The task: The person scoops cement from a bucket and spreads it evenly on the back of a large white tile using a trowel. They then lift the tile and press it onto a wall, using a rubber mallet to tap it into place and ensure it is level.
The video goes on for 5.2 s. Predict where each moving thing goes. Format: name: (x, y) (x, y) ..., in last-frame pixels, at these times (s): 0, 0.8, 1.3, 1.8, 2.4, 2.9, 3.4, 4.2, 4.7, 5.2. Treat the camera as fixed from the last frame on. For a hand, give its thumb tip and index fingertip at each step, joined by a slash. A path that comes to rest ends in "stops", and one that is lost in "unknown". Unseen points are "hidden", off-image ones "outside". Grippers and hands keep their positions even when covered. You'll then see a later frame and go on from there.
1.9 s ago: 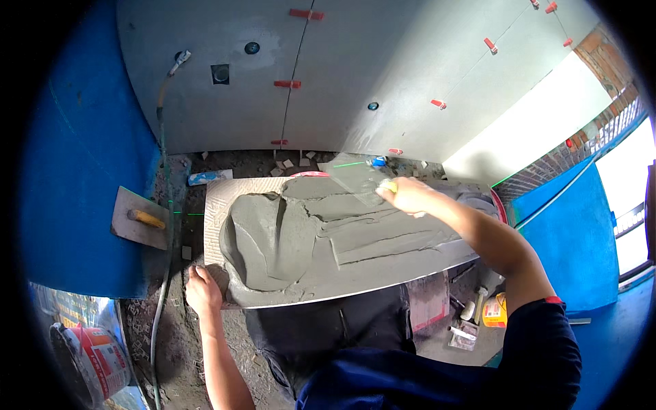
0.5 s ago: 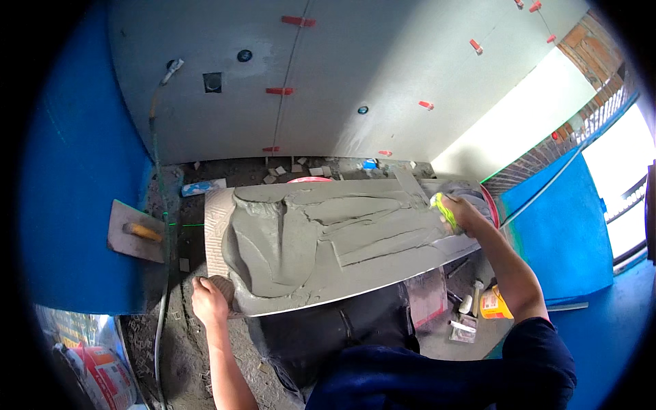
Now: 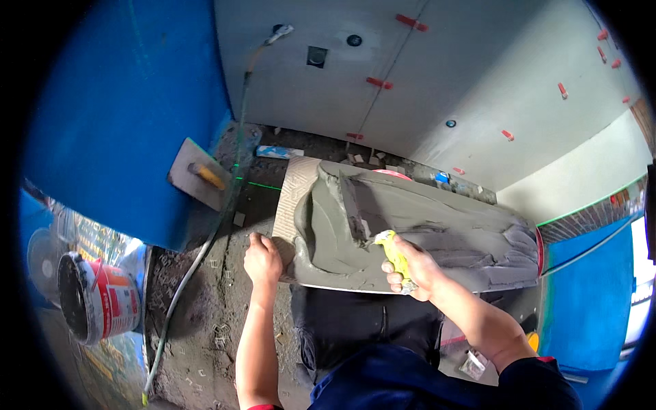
trowel with yellow-green handle: (375, 234) (415, 256) (352, 267) (354, 177) (366, 148) (264, 210) (311, 256) (341, 248) (341, 173) (373, 154)
left hand: (263, 236)/(259, 237) (257, 235)/(254, 235) (231, 250)/(241, 251) (272, 271)/(275, 280) (273, 266)/(276, 281) (273, 265)/(280, 274) (263, 295)/(278, 303) (254, 337)/(267, 343) (254, 339)/(266, 346) (254, 348)/(265, 355)
right hand: (396, 238)/(383, 247) (431, 259)/(426, 276) (377, 277)/(386, 267) (372, 171)/(385, 178) (376, 154)/(386, 151) (276, 204)/(278, 209) (325, 245)/(322, 234) (379, 259)/(363, 229) (360, 166)/(359, 171) (389, 158)/(390, 161)

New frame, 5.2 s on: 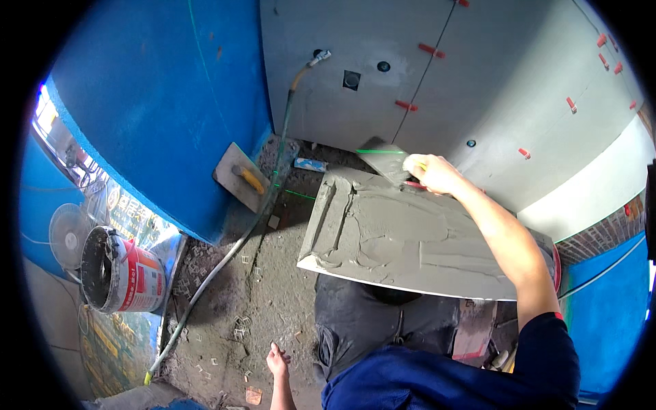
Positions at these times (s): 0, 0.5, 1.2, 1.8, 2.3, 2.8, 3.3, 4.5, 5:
trowel with yellow-green handle: (398, 164) (292, 253) (504, 251) (410, 262) (510, 297) (346, 286) (493, 298) (321, 277) (380, 234)
left hand: (271, 343)/(281, 352) (278, 331)/(288, 341) (282, 320)/(290, 331) (287, 290)/(296, 301) (286, 303)/(290, 319) (309, 313)/(312, 321) (312, 306)/(315, 319) (310, 315)/(316, 325) (299, 307)/(304, 318)
right hand: (411, 168)/(412, 171) (309, 242)/(309, 251) (504, 261)/(502, 258) (423, 291)/(422, 270) (519, 309)/(512, 309) (366, 315)/(360, 303) (500, 321)/(498, 317) (337, 294)/(348, 309) (389, 272)/(387, 254)

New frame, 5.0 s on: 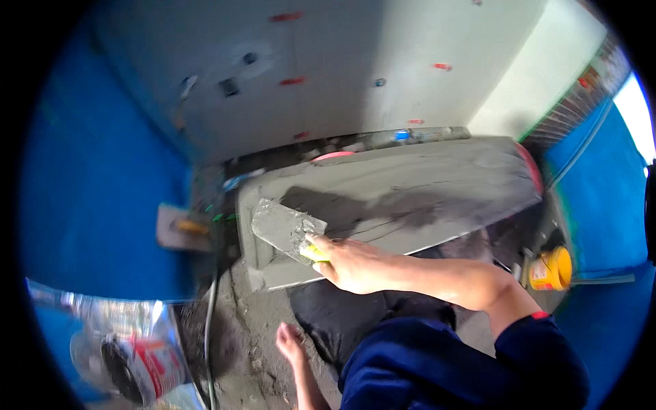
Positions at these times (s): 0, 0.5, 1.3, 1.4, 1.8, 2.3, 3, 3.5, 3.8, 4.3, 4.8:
trowel with yellow-green handle: (297, 234) (500, 185) (501, 138) (497, 135) (513, 130) (492, 168) (430, 159) (459, 145) (505, 132) (464, 144) (292, 148)
left hand: (282, 322)/(293, 329) (274, 322)/(282, 327) (249, 334)/(255, 341) (246, 335)/(252, 342) (241, 330)/(244, 334) (233, 340)/(235, 339) outside outside outside outside outside
right hand: (324, 267)/(317, 248) (504, 206)/(506, 189) (507, 133)/(505, 136) (498, 129)/(496, 132) (527, 133)/(522, 132) (512, 174)/(505, 175) (446, 171)/(441, 167) (470, 143)/(467, 143) (507, 134)/(511, 134) (472, 150)/(473, 150) (305, 155)/(309, 158)

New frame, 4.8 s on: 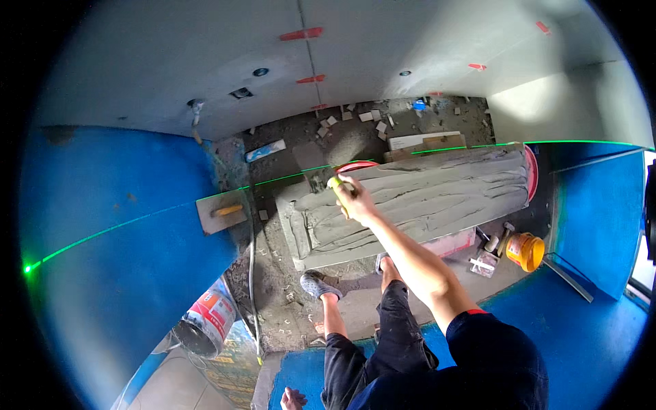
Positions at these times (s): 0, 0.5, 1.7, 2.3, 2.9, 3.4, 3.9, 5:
trowel with yellow-green handle: (322, 174) (355, 155) hidden hidden hidden hidden hidden hidden
large white tile: (410, 205) (410, 205) (410, 205) (410, 205) (410, 205) (419, 193) (444, 218) (637, 239)
left hand: (285, 388)/(296, 391) (301, 397)/(311, 398) (267, 373)/(273, 376) (257, 252)/(257, 258) (282, 180)/(274, 175) (277, 172)/(269, 182) (225, 140)/(251, 179) unknown
right hand: (334, 188)/(336, 180) (352, 163)/(360, 161) (396, 277)/(400, 274) (379, 297)/(379, 297) (344, 284)/(329, 283) (328, 263)/(315, 259) (364, 335)/(333, 326) unknown

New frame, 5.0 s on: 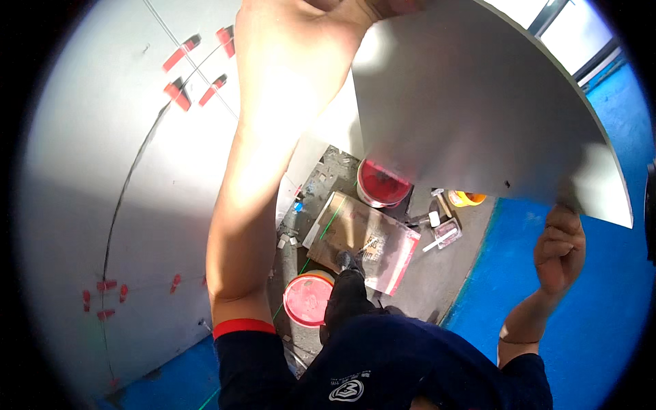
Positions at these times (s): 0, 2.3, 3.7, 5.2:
large white tile: (472, 118) (455, 109) (454, 88) (422, 81)
left hand: outside outside outside (391, 83)/(372, 77)
right hand: (576, 205)/(577, 213) (568, 150)/(559, 157) (507, 126)/(508, 133) (536, 92)/(566, 110)

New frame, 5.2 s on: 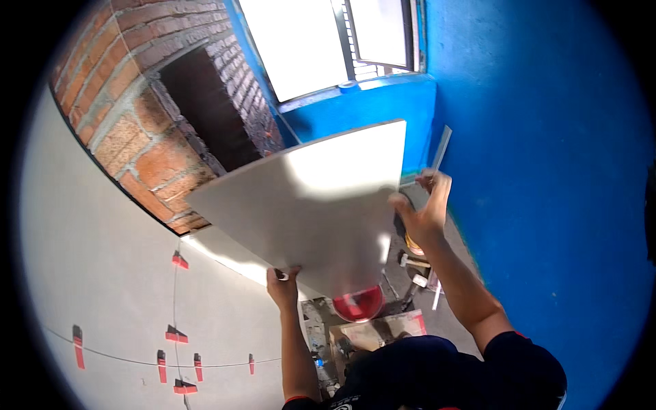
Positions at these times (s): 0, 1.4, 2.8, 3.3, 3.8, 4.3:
large white tile: (320, 210) (319, 194) (324, 146) (328, 136) (247, 104) hidden
left hand: (296, 267)/(282, 275) (300, 269)/(302, 265) (306, 270)/(303, 272) (305, 286)/(308, 287) (199, 267)/(220, 274) unknown
right hand: (388, 200)/(424, 173) (385, 236)/(386, 236) (406, 230)/(406, 230) (423, 233)/(430, 225) (459, 130)/(463, 161) unknown

